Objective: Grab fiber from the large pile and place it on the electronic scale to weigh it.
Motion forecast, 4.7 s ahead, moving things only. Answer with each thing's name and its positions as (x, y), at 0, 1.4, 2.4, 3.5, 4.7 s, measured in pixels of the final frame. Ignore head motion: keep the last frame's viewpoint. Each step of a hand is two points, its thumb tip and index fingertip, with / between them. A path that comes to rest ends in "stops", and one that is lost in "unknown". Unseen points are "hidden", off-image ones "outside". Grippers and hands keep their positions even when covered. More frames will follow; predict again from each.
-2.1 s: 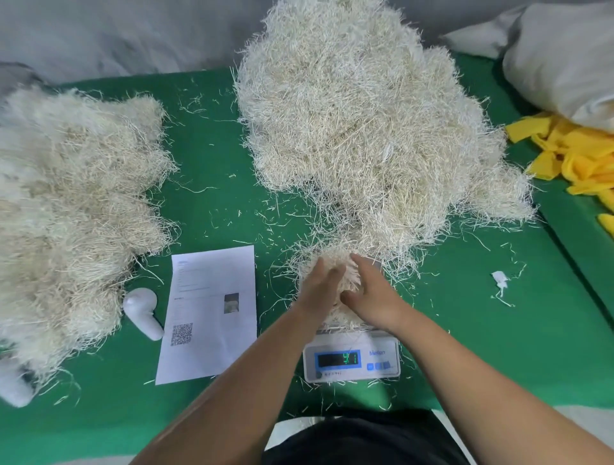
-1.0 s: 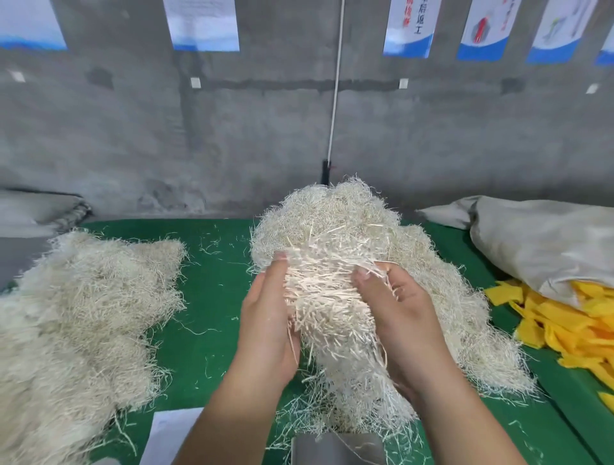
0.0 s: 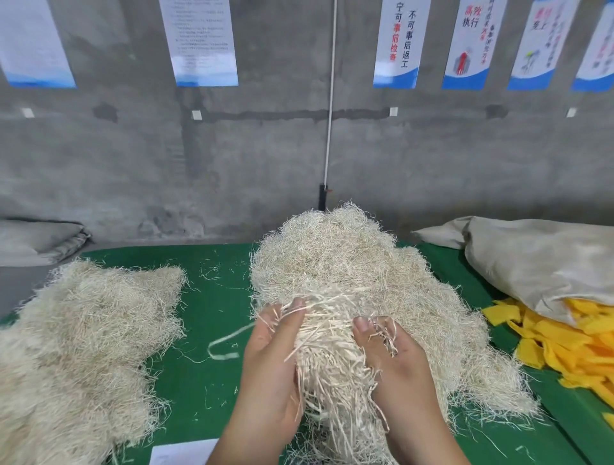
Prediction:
bundle of pale straw fiber: (331, 353) (334, 375) (339, 378) (349, 372) (348, 377)
left hand: (313, 302)/(295, 290) (325, 325)/(303, 314) (331, 332)/(313, 323) (294, 324)/(296, 322) (288, 333)/(286, 343)
right hand: (359, 317)/(363, 309) (339, 323)/(358, 304) (331, 343)/(333, 334) (380, 319)/(389, 314) (366, 327)/(389, 320)

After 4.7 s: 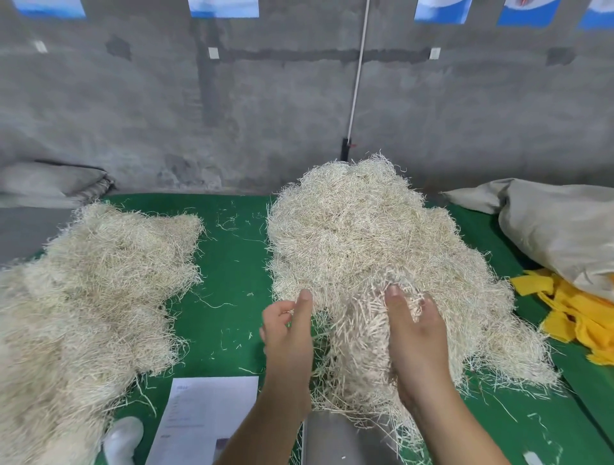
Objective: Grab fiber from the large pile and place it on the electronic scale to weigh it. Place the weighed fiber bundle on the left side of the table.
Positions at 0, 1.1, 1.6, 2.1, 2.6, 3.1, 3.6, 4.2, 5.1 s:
bundle of pale straw fiber: (369, 336) (330, 346) (331, 335) (296, 330) (15, 300) (74, 315) hidden hidden hidden
bundle of pale straw fiber: hidden hidden hidden hidden hidden hidden (359, 378) (363, 349) (335, 368)
left hand: (307, 286)/(304, 296) (321, 294)/(319, 319) (300, 290)/(278, 295) (285, 308)/(264, 297) (88, 300)/(35, 275) (203, 332)/(200, 308) (351, 389)/(338, 361) (362, 329)/(361, 319) (325, 388)/(320, 400)
right hand: (396, 286)/(419, 281) (332, 282)/(337, 279) (356, 285)/(361, 292) (320, 295)/(319, 298) (257, 334)/(257, 313) (332, 351)/(336, 331) (378, 397)/(385, 374) (376, 337)/(372, 318) (410, 318)/(392, 293)

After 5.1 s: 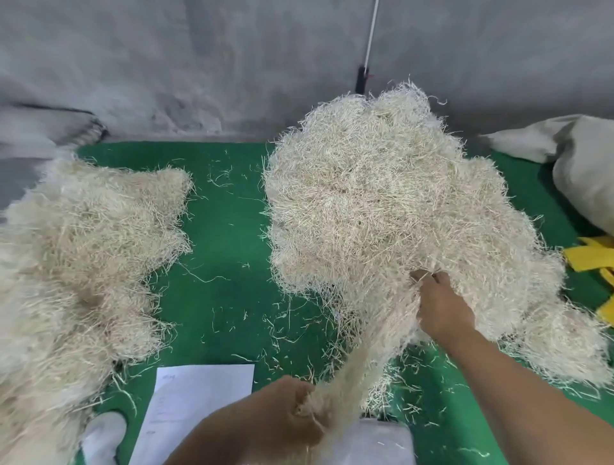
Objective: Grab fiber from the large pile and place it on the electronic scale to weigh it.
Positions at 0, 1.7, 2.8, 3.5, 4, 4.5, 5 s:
bundle of pale straw fiber: (341, 393) (309, 410) (299, 343) outside outside outside outside
left hand: (326, 425)/(320, 437) (328, 363)/(333, 367) (292, 299)/(302, 302) (349, 462)/(351, 414) (334, 460)/outside (273, 450)/(252, 408) outside
right hand: (438, 308)/(417, 274) (353, 385)/(353, 296) (386, 315)/(393, 280) (341, 447)/(356, 399) outside/(391, 457) outside/(440, 421) outside/(402, 442)

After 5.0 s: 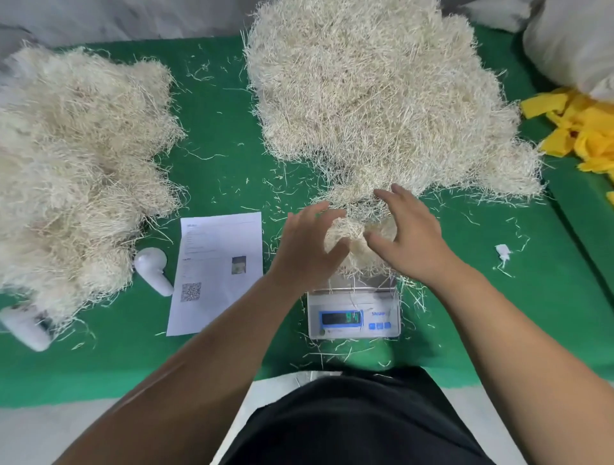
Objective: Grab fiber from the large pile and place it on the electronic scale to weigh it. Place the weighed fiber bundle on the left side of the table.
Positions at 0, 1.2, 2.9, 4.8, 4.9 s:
bundle of pale straw fiber: (355, 245) (377, 166) (360, 90) (194, 146) (108, 117)
left hand: (346, 237)/(343, 212) (362, 129)/(365, 136) (360, 52)/(374, 36) (205, 127)/(204, 148) (135, 106)/(109, 104)
right hand: (365, 231)/(376, 190) (378, 156)/(370, 138) (360, 46)/(350, 32) (260, 179)/(278, 134) (253, 174)/(275, 153)

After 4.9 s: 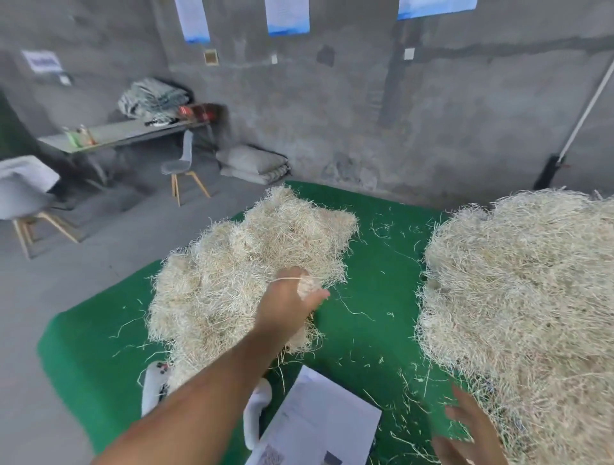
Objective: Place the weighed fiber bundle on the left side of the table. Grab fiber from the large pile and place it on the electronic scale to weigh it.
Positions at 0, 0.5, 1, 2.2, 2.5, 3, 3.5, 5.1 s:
bundle of pale straw fiber: hidden hidden outside (517, 402) (517, 412) (448, 354) (489, 385) (492, 424)
left hand: (327, 292)/(309, 279) (381, 391)/(368, 337) outside (509, 368)/(510, 398) (506, 461)/(489, 402) (421, 355)/(419, 331) (467, 398)/(475, 371) (467, 445)/(483, 454)
right hand: (406, 436)/(436, 396) outside outside (583, 464)/(585, 396) (603, 431)/(583, 388) outside (517, 397)/(506, 378) unknown

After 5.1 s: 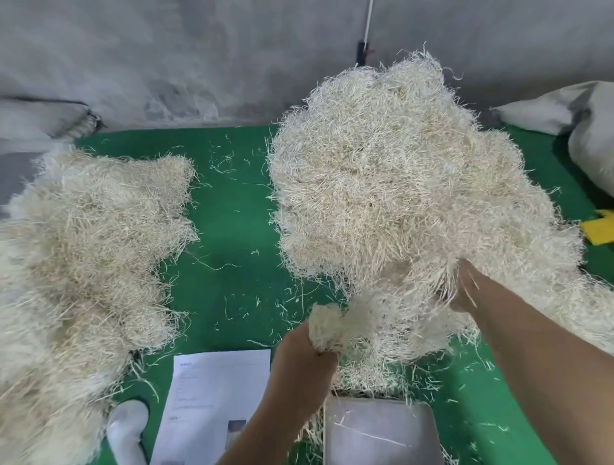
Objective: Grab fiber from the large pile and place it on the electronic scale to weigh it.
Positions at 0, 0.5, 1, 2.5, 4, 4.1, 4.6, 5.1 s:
bundle of pale straw fiber: (341, 328) (284, 309) (388, 350) outside stops
small tuft of pale straw fiber: hidden hidden hidden hidden (394, 367) (400, 367) (429, 348) (317, 349)
left hand: (327, 358)/(338, 362) (295, 297)/(297, 301) (363, 314)/(402, 322) (344, 458)/(326, 412) (395, 400)/(392, 376) (406, 395)/(394, 360) (438, 378)/(451, 355) (324, 350)/(343, 370)

